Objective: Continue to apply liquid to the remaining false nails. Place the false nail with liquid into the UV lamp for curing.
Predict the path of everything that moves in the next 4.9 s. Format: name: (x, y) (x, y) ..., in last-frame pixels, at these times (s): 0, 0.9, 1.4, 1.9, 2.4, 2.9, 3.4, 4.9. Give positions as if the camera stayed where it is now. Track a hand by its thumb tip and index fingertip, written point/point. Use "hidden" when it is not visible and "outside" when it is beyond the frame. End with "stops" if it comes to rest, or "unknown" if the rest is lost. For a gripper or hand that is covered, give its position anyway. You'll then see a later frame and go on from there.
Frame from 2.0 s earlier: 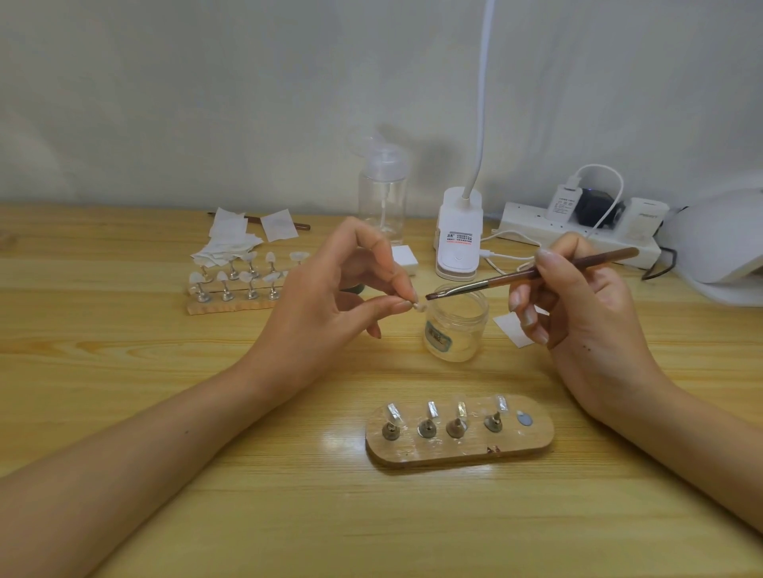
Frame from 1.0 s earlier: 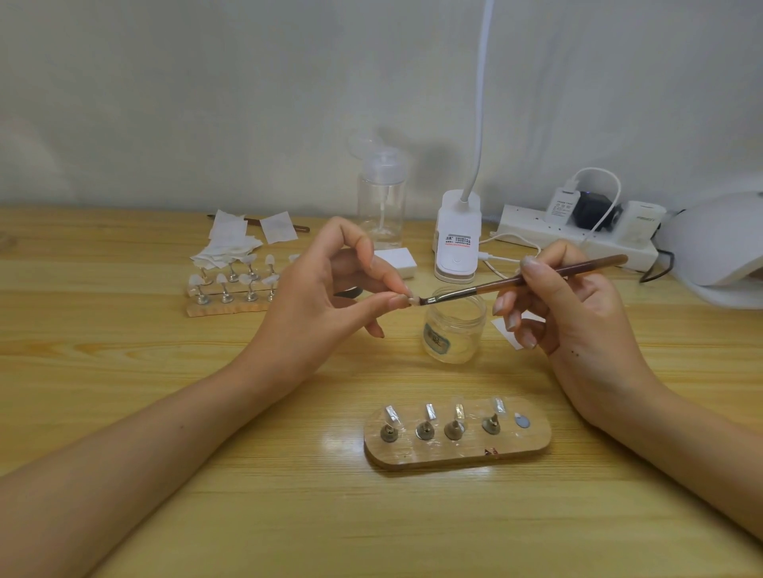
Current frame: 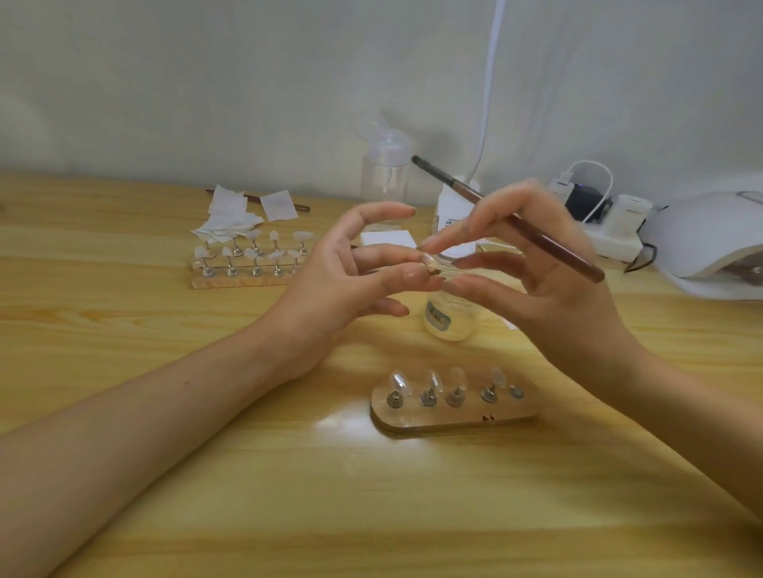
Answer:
brown-handled nail brush: (508, 218) (542, 222) (583, 327) (587, 337) (631, 323) (600, 370) (615, 358) (615, 358)
clear false nail on brass peg: (430, 265) (490, 257) (525, 374) (525, 385) (524, 386) (524, 386) (527, 382) outside
oval wooden nail stand: (454, 402) (454, 402) (454, 402) (454, 402) (454, 402) (454, 402) (456, 404) (751, 319)
left hand: (428, 267)/(417, 208) (386, 210)/(422, 221) (343, 199)/(386, 241) (339, 199)/(384, 239) (338, 200)/(389, 238) (338, 200)/(392, 236) (338, 200)/(386, 230) unknown
right hand: (443, 265)/(464, 233) (467, 267)/(502, 237) (523, 382)/(557, 341) (531, 394)/(561, 358) (590, 332)/(585, 343) (631, 367)/(572, 352) (510, 388)/(505, 289) (760, 355)/outside

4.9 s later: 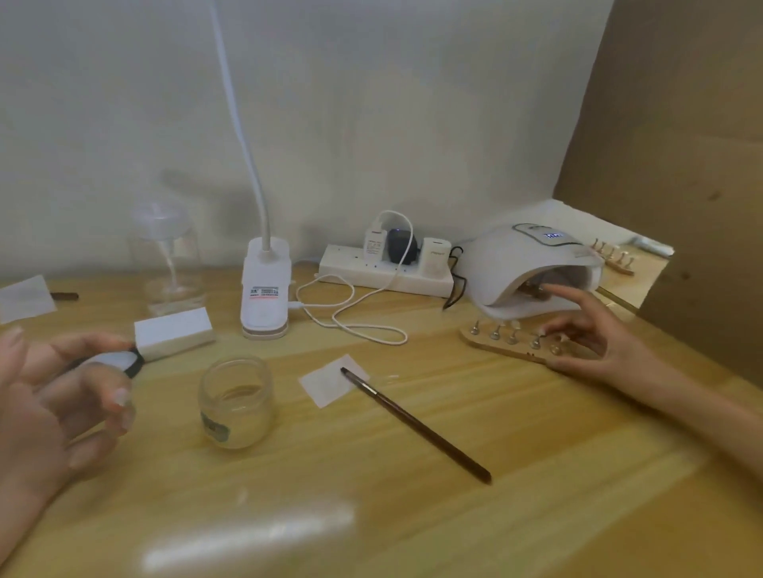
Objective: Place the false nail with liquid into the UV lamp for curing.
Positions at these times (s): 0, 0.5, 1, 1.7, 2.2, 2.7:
wooden stand with pale false nails: hidden hidden (622, 308) (634, 299) (626, 294) (627, 288)
right hand: (547, 370)/(541, 293) (548, 312)/(532, 296) (659, 357)/(627, 333) (603, 319)/(621, 326) (611, 326)/(601, 326) (617, 328)/(602, 310)

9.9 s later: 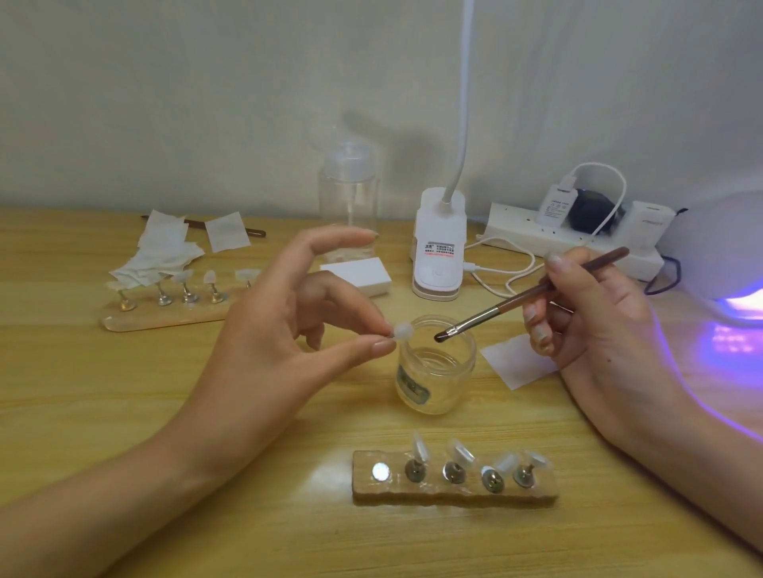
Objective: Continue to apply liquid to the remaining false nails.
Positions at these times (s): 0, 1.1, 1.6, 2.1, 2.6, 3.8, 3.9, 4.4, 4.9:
brown-handled nail brush: (532, 294) (514, 296) (520, 292) (516, 295) (517, 296) (521, 296) (517, 297) (526, 292) (519, 299)
frosted false nail on silver peg: (401, 333) (409, 342) (412, 341) (412, 344) stops
left hand: (402, 334)/(377, 233) (410, 336)/(402, 258) (410, 338)/(406, 252) (412, 343)/(409, 249) (412, 342)/(411, 252) (414, 348)/(407, 249) (418, 353)/(406, 251) (420, 361)/(407, 254) (434, 364)/(411, 253)
right hand: (552, 259)/(563, 280) (543, 262)/(541, 287) (550, 257)/(546, 282) (541, 259)/(542, 285) (550, 256)/(549, 285) (542, 253)/(552, 283) (536, 257)/(547, 283) (550, 251)/(556, 281) (540, 257)/(543, 282)

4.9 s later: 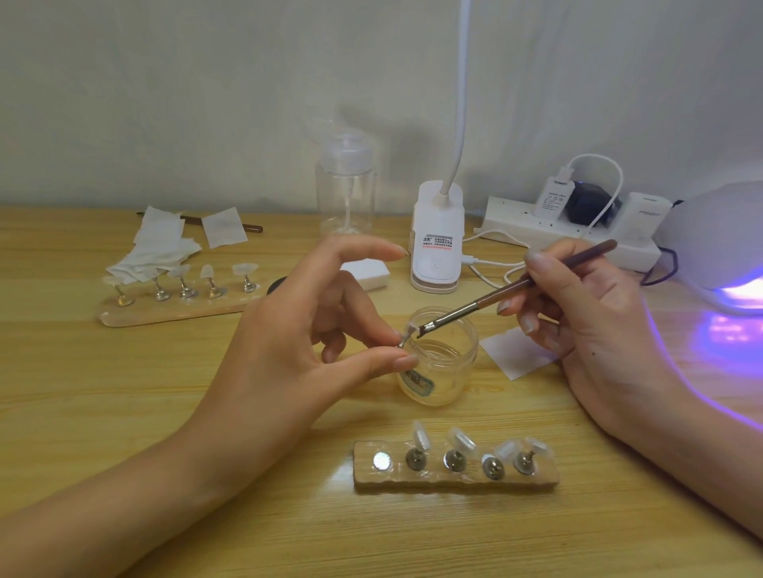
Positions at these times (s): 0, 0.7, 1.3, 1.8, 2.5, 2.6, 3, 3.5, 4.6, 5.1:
brown-handled nail brush: (517, 288) (516, 289) (532, 283) (518, 278) (508, 281) (502, 285) (502, 287) (511, 281) stops
frosted false nail on silver peg: (407, 335) (405, 336) (407, 333) (392, 314) (394, 328) stops
left hand: (434, 353)/(409, 243) (420, 344)/(406, 246) (416, 337)/(406, 244) (387, 314)/(370, 227) (392, 323)/(380, 228) (392, 325)/(383, 228) (393, 329)/(385, 231) (396, 328)/(387, 237) (395, 329)/(390, 246) (394, 329)/(392, 248)
right hand: (538, 246)/(541, 271) (534, 244)/(544, 274) (551, 239)/(561, 265) (538, 250)/(543, 267) (547, 248)/(542, 271) (541, 249)/(538, 274) (536, 252)/(536, 277) (542, 252)/(543, 272) (535, 252)/(533, 273) (537, 254)/(535, 275)

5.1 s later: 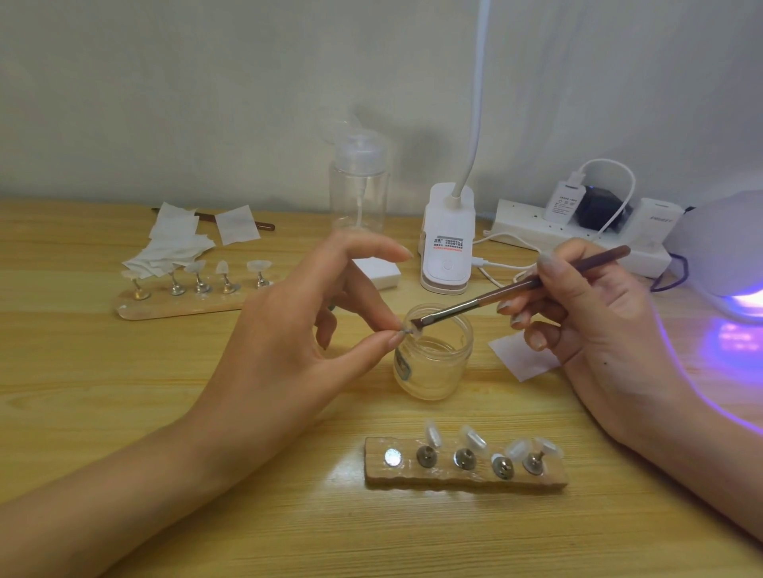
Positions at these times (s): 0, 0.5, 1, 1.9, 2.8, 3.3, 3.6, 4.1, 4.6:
brown-handled nail brush: (521, 287) (527, 287) (523, 286) (523, 287) (524, 285) (525, 286) (523, 286) (540, 280) (525, 274)
frosted false nail on silver peg: (410, 330) (410, 331) (411, 329) (409, 331) (413, 330) (414, 330) (415, 330) (414, 324) (389, 291)
left hand: (407, 328)/(407, 249) (409, 328)/(409, 249) (410, 332)/(407, 246) (418, 341)/(407, 246) (412, 325)/(407, 248) (413, 325)/(413, 250) (412, 323)/(415, 251) (406, 319)/(398, 240) (385, 300)/(366, 216)
right hand: (551, 257)/(548, 278) (557, 249)/(563, 276) (551, 256)/(547, 276) (555, 256)/(556, 279) (549, 248)/(557, 273) (545, 246)/(550, 275) (545, 246)/(553, 274) (563, 245)/(569, 271) (534, 245)/(538, 260)

